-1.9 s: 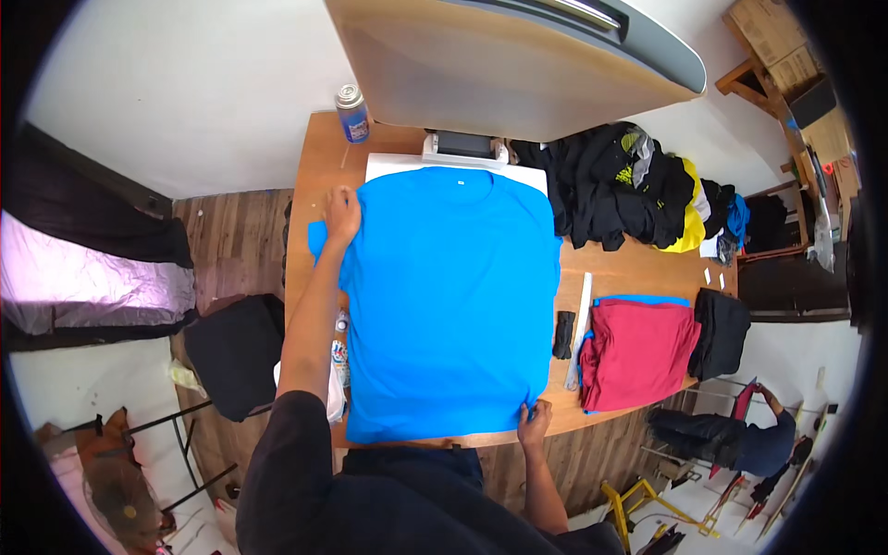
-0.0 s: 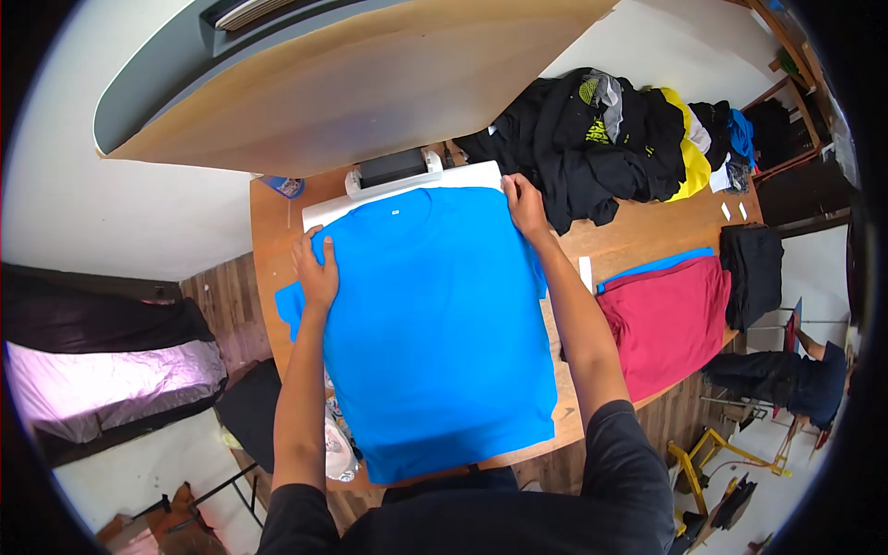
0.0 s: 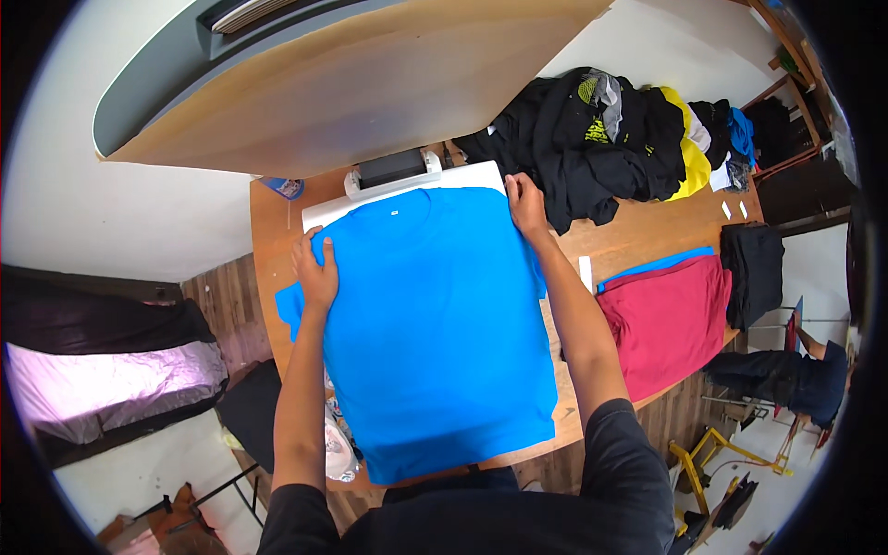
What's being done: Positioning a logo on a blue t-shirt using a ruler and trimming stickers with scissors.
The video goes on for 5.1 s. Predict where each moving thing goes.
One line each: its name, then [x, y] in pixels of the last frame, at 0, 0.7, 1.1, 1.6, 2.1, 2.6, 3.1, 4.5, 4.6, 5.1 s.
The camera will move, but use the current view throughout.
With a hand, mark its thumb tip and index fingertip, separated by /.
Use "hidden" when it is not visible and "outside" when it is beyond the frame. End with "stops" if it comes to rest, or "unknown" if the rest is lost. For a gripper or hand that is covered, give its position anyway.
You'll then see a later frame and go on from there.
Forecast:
left hand: [322, 234]/[313, 223] [303, 228]/[300, 224] [343, 316]/[324, 290] [388, 297]/[378, 266] [513, 392]/[522, 364] [426, 411]/[427, 384] [387, 375]/[364, 352] [383, 369]/[362, 351] [399, 385]/[374, 368] [393, 432]/[374, 413]
right hand: [502, 175]/[500, 182] [535, 191]/[528, 192] [523, 279]/[526, 259] [498, 351]/[513, 325] [535, 361]/[534, 335] [487, 376]/[489, 350] [431, 372]/[422, 343] [475, 362]/[479, 333] [476, 363]/[480, 333] [484, 388]/[481, 367]

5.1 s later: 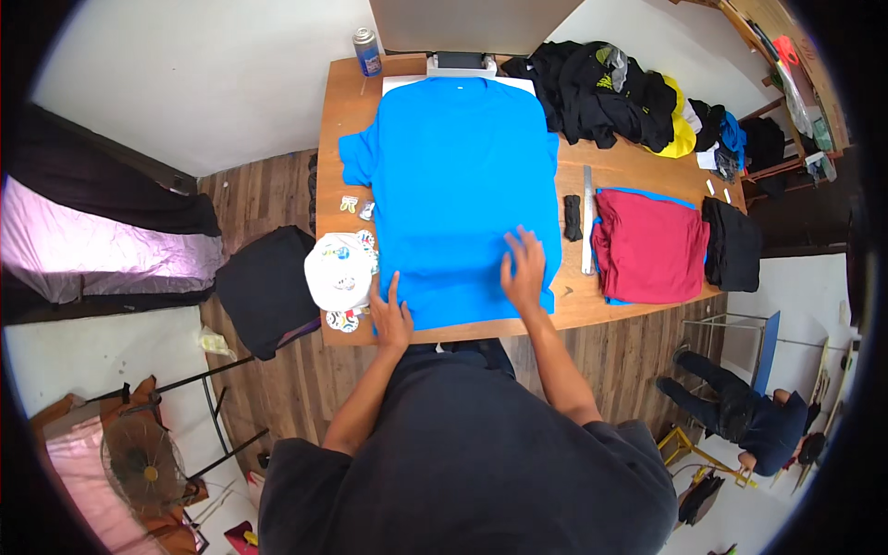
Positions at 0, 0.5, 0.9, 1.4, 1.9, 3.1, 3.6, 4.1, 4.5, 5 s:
left hand: [403, 298]/[393, 268] [403, 346]/[406, 325] [392, 324]/[382, 305] [365, 319]/[368, 323] [356, 335]/[350, 339] [400, 173]/[384, 150] [425, 151]/[414, 126] [409, 133]/[393, 112] unknown
right hand: [499, 256]/[501, 233] [509, 335]/[509, 318] [521, 306]/[530, 301] [534, 313]/[539, 321] [540, 316]/[542, 322] [535, 203]/[547, 190] [517, 158]/[525, 137] [490, 162]/[485, 141] [505, 151]/[510, 130] [533, 132]/[537, 115]

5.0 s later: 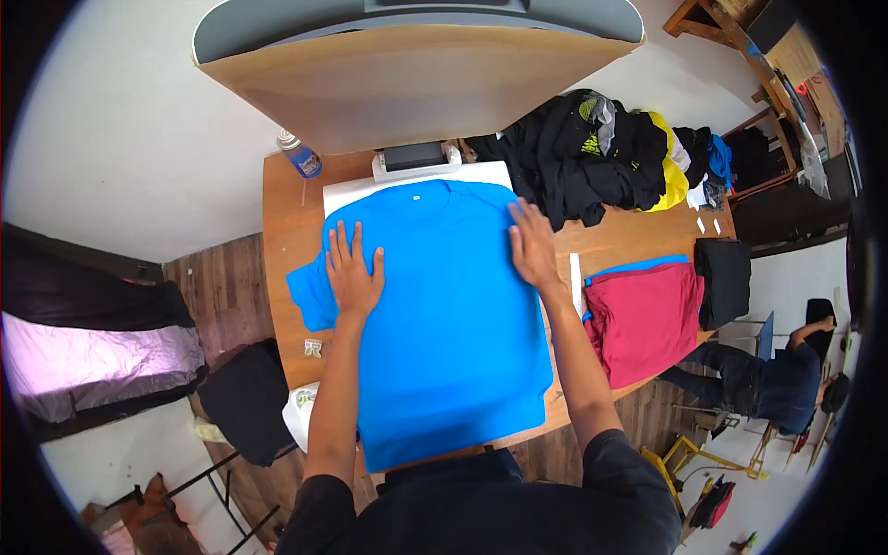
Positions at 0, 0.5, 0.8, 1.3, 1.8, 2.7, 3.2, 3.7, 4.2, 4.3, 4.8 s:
right hand: [513, 222]/[516, 199] [497, 180]/[499, 177] [492, 175]/[495, 179] [494, 176]/[493, 179] [517, 289]/[531, 271] [507, 221]/[508, 204] [510, 213]/[510, 193] [506, 267]/[514, 245] [501, 271]/[509, 247] [504, 269]/[512, 244] [509, 293]/[516, 270]

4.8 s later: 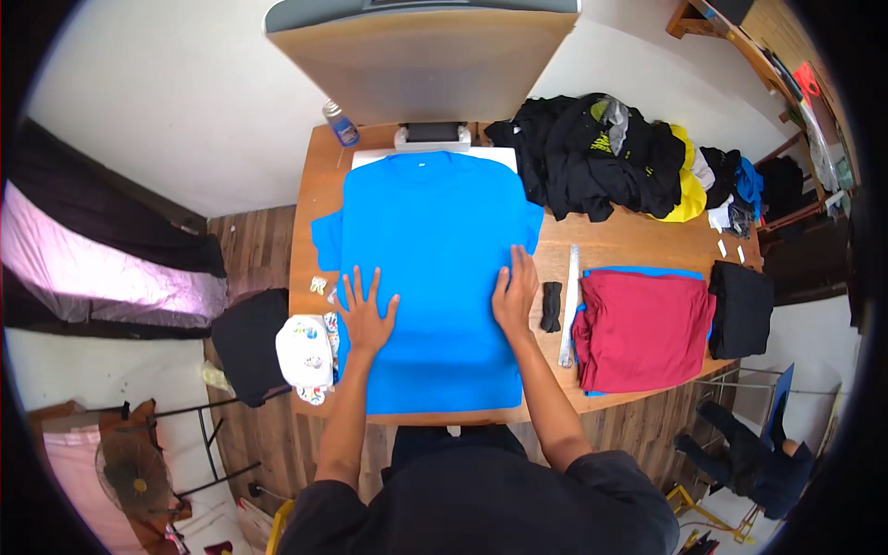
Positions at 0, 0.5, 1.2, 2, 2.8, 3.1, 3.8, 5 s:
white transfer sheet with logos: [305, 350] [305, 350] [322, 332] [286, 295] [260, 305] [263, 310] [264, 306] [309, 321]
round white logo sticker: hidden hidden hidden [335, 368] [335, 368] [335, 368] [337, 370] [379, 368]
red and white sticker: hidden hidden hidden [341, 336] [315, 335] [302, 340] [242, 365] [242, 365]
left hand: [386, 289]/[366, 262] [379, 363]/[349, 338] [329, 372]/[324, 359] [300, 333]/[296, 328] [281, 343]/[278, 337] [283, 348]/[280, 342] [285, 343]/[282, 338] [318, 357]/[314, 350]
right hand: [502, 267]/[512, 248] [484, 286]/[487, 263] [390, 355]/[386, 338] [352, 360]/[347, 348] [340, 347]/[328, 327] [347, 363]/[341, 344] [340, 372]/[335, 357] [377, 357]/[380, 355]

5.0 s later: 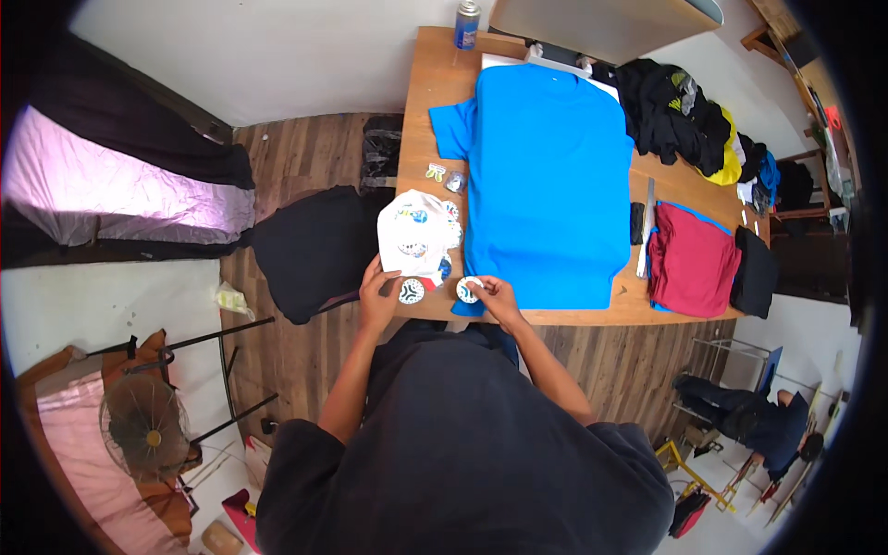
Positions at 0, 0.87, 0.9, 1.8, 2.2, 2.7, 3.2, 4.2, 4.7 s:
round white logo sticker: [469, 289] [585, 173] [583, 167] [575, 148] [578, 147] [581, 144] stops
left hand: [396, 277]/[394, 269] [446, 247]/[447, 234] [458, 241]/[457, 228] [525, 277]/[530, 251] [493, 249]/[485, 219] unknown
right hand: [466, 278]/[464, 277] [577, 175]/[589, 161] [576, 170]/[587, 156] [554, 174]/[555, 154] stops

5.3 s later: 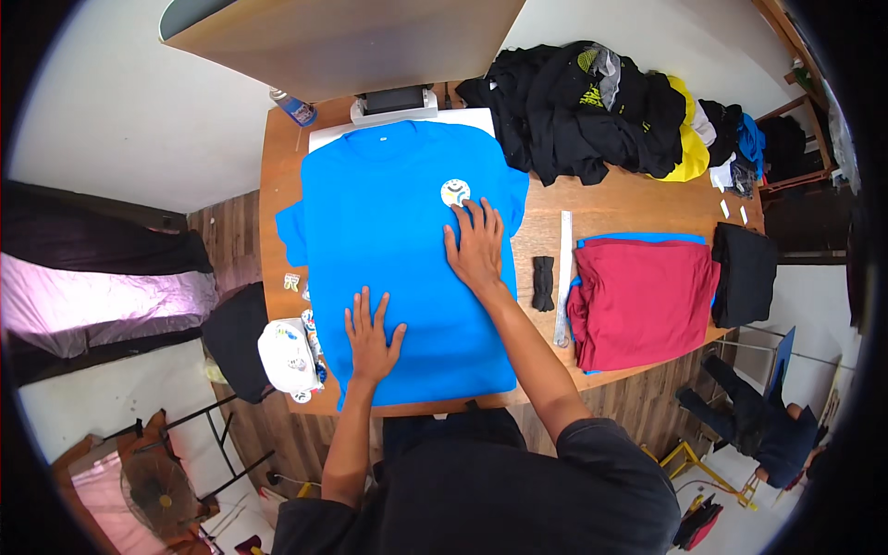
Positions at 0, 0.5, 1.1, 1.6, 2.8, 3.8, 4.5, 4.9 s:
metal ruler: [565, 279] [565, 279] [565, 279] [565, 279] [562, 273] [558, 306] [561, 313] [562, 314]
right hand: [443, 225]/[450, 202] [473, 169]/[479, 147] [486, 152]/[488, 134] [467, 252]/[469, 224] [545, 299]/[559, 286] [536, 345]/[552, 331] [554, 331]/[562, 323] [552, 324]/[565, 322]

